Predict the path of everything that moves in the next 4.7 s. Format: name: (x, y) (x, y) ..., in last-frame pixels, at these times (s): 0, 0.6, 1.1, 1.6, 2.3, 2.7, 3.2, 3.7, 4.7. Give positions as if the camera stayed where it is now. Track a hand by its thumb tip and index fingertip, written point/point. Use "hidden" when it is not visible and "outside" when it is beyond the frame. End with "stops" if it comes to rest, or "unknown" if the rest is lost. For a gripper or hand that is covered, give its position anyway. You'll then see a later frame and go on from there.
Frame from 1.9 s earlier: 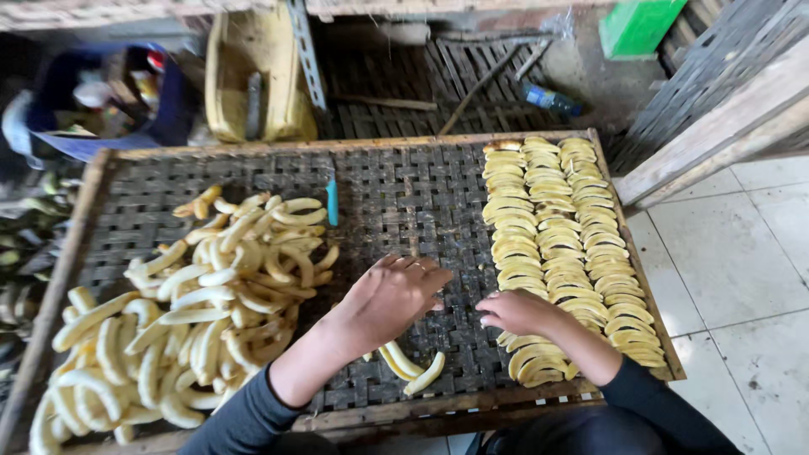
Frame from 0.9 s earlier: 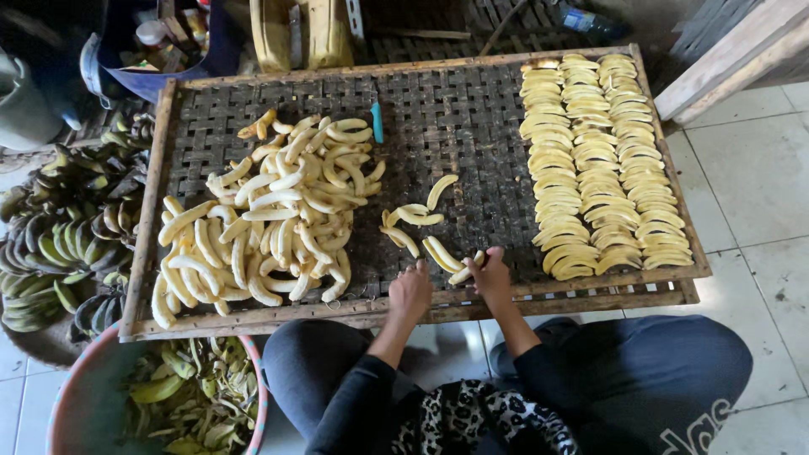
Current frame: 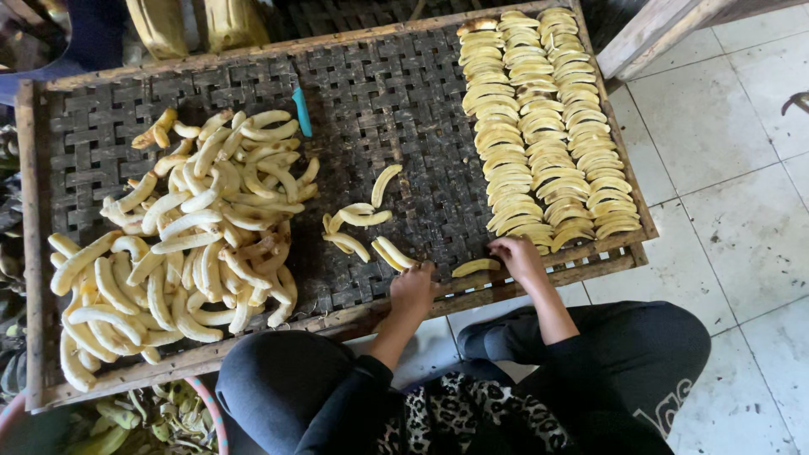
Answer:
curved banana slice: (475, 267) (442, 265) (468, 262) (469, 267) (461, 257) stops
long banana slice: (396, 253) (396, 253) (396, 253) (396, 253) (403, 248) (457, 255) stops
thin banana slice: (387, 257) (387, 257) (387, 257) (387, 257) (404, 254) (407, 254) (410, 254) (407, 253) hidden
left hand: (437, 284)/(428, 272) (356, 252)/(345, 236) (383, 246)/(369, 227) (400, 245)/(382, 226) (392, 258)/(390, 233) (416, 248)/(420, 235) (405, 257)/(401, 240) (408, 248)/(405, 242) (365, 220)/(364, 204)
right hand: (487, 247)/(484, 241) (455, 273)/(454, 260) (479, 266)/(473, 257) (478, 267)/(475, 260) (408, 259)/(410, 238) (467, 251)/(465, 244) (462, 258)/(464, 245) (445, 269)/(441, 260) (388, 184)/(379, 177)

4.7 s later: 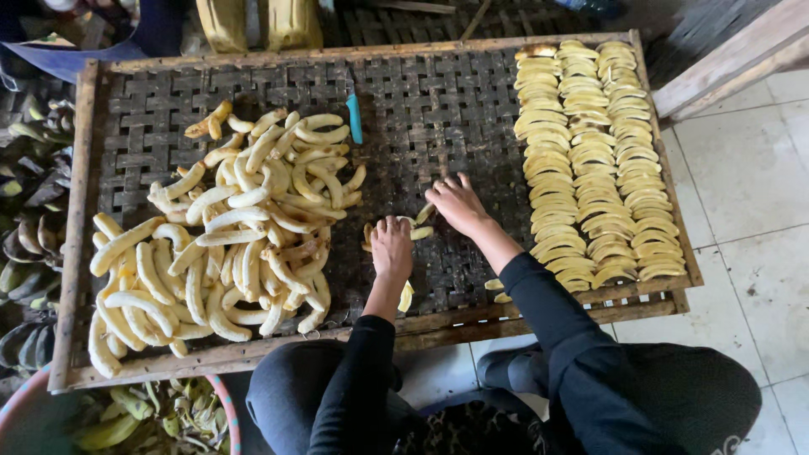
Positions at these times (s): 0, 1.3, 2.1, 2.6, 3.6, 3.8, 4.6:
crescent banana slice: (426, 211) (470, 245) hidden hidden (508, 265) stops
pale banana slice: (417, 233) (391, 224) (391, 224) (390, 231) (508, 255) stops
small curved banana slice: hidden hidden hidden hidden (432, 246) (444, 243) (500, 240)
left hand: (404, 235)/(405, 219) (469, 253)/(457, 242) (374, 257)/(374, 240) (388, 237)/(387, 232) (428, 241)/(425, 231) (440, 233)/(433, 226) (381, 245)/(355, 233)
right hand: (432, 201)/(423, 194) (485, 239)/(480, 236) (456, 231)/(453, 227) (395, 236)/(384, 218) (476, 240)/(478, 227) (437, 260)/(444, 230) (509, 237)/(505, 231)

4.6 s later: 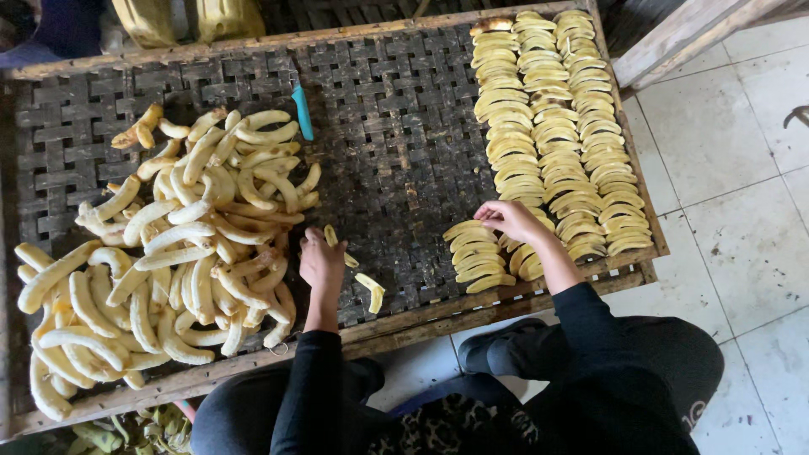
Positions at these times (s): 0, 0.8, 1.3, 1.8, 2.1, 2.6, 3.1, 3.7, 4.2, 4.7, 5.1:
browned banana slice: (331, 236) (361, 213) (381, 215) (411, 218) (402, 209) (430, 228) (463, 220) hidden hidden (468, 222) (468, 222)
narrow banana slice: (348, 259) (367, 241) (395, 239) (405, 249) (402, 243) (425, 234) (465, 225) hidden hidden (469, 227) (469, 227)
short banana piece: (368, 282) (368, 282) (368, 282) (368, 282) (368, 282) (368, 282) hidden hidden hidden hidden (495, 215)
left hand: (346, 242)/(317, 233) (370, 217)/(357, 213) (392, 219)/(385, 213) (413, 229)/(404, 219) (406, 221)/(398, 212) (438, 235)/(421, 221) (395, 279)/(397, 262) (395, 277)/(396, 260) (396, 276)/(397, 260) (375, 266)/(376, 250) (379, 267)/(381, 251)
right hand: (476, 222)/(471, 216) (410, 266)/(413, 261) (399, 259)/(407, 233) (355, 275)/(358, 254) (383, 257)/(386, 253) (444, 224)/(432, 226) (454, 214)/(451, 214) (438, 248)/(443, 237) (437, 245)/(440, 236) (364, 287)/(366, 276) (491, 214)/(505, 205)

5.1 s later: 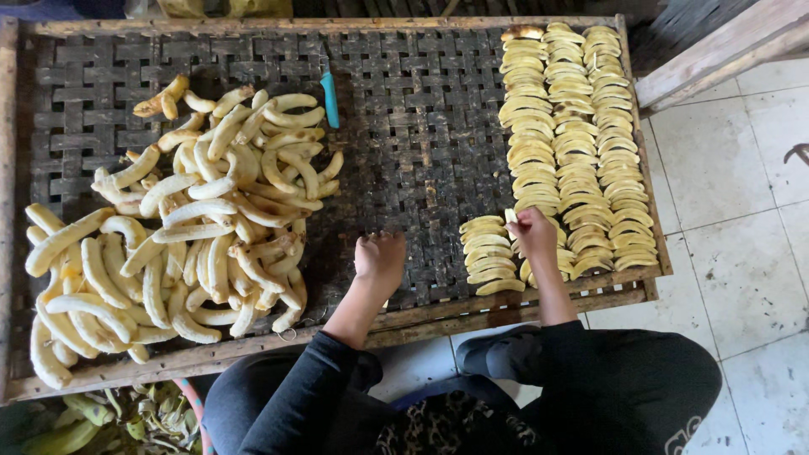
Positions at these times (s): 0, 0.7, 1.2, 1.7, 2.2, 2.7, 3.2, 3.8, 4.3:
knife with turquoise handle: (329, 88) (329, 88) (329, 88) (329, 88) (329, 88) (325, 84) (304, 99) (376, 195) (468, 305)
peeled banana: hidden hidden hidden hidden hidden hidden hidden (353, 179) (454, 295)
left hand: (390, 260)/(393, 244) (389, 257)/(392, 241) (389, 257)/(392, 242) (390, 257)/(394, 243) (400, 252)/(396, 229) (254, 213)/(247, 210) (286, 191)/(261, 185) (334, 199)/(310, 186) (352, 221)/(330, 197)
right hand: (504, 217)/(518, 210) (408, 297)/(419, 287) (371, 292)/(375, 278) (510, 254)/(521, 245) (490, 233)/(490, 222) (297, 62)/(322, 63) (287, 112)/(287, 101) (342, 188)/(352, 180) (454, 312)/(466, 292)

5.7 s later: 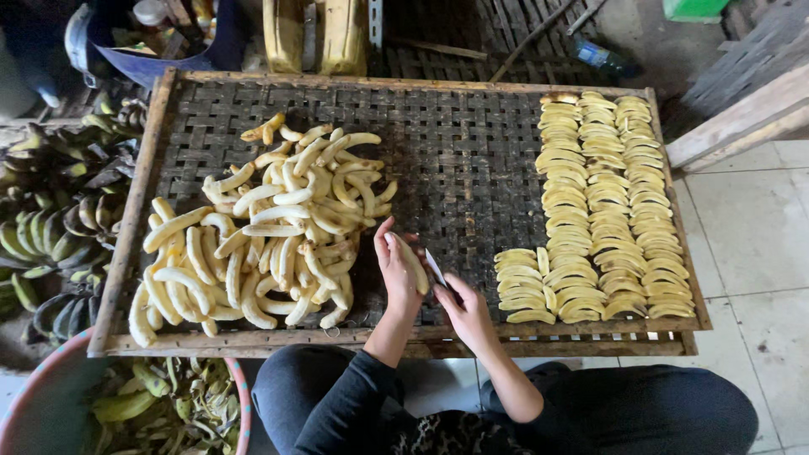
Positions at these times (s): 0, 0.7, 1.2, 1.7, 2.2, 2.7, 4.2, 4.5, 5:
knife with turquoise handle: (442, 278) (422, 293) (454, 283) (482, 274) (507, 266) hidden hidden hidden hidden
peeled banana: (412, 263) (382, 250) (388, 253) (407, 269) (428, 274) (424, 285) stops
peeled banana: hidden hidden hidden hidden hidden (364, 205) (391, 237) (408, 246) (431, 269)
left hand: (390, 236)/(392, 222) (361, 233)/(373, 226) (378, 233)/(391, 228) (405, 246)/(415, 241) (425, 245)/(439, 240) (374, 219)/(375, 215) (363, 220)/(378, 218) (387, 221)/(401, 225) (415, 244)/(427, 238)
right hand: (437, 289)/(437, 282) (428, 303)/(424, 278) (425, 291)/(419, 265) (428, 279)/(423, 251) (458, 255)/(451, 228) (352, 193)/(371, 180) (418, 258)/(405, 231) (423, 251)/(411, 226) (440, 261)/(434, 244)

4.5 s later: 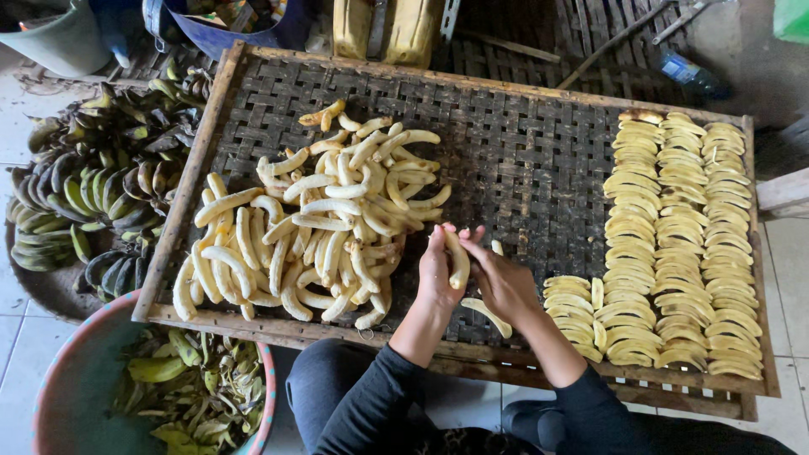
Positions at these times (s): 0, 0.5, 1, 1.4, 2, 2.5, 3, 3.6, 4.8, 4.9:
knife with turquoise handle: hidden hidden (562, 238) (491, 202) (494, 275) (460, 275) hidden hidden (412, 191) (401, 189)
peeled banana: (458, 258) (477, 284) (485, 271) (482, 261) stops
peeled banana: (434, 201) (434, 201) (434, 201) (426, 204) (453, 238) (438, 237) (450, 246) (475, 270) (480, 306) hidden
left hand: (437, 227)/(452, 233) (461, 253)/(476, 250) (463, 246)/(477, 241) (444, 238)/(443, 233) (430, 209)/(439, 195) (405, 210)/(421, 208) (423, 218)/(438, 215) (455, 235)/(467, 237) (412, 230)/(411, 227) (400, 225)/(401, 223)
right hand: (473, 266)/(465, 239) (487, 276)/(483, 257) (496, 228)/(496, 197) (441, 195)/(426, 186) (476, 253)/(472, 273) (469, 285)/(466, 256) (469, 270)/(463, 241) (485, 270)/(477, 247) (381, 187)/(403, 175) (375, 187)/(397, 172)

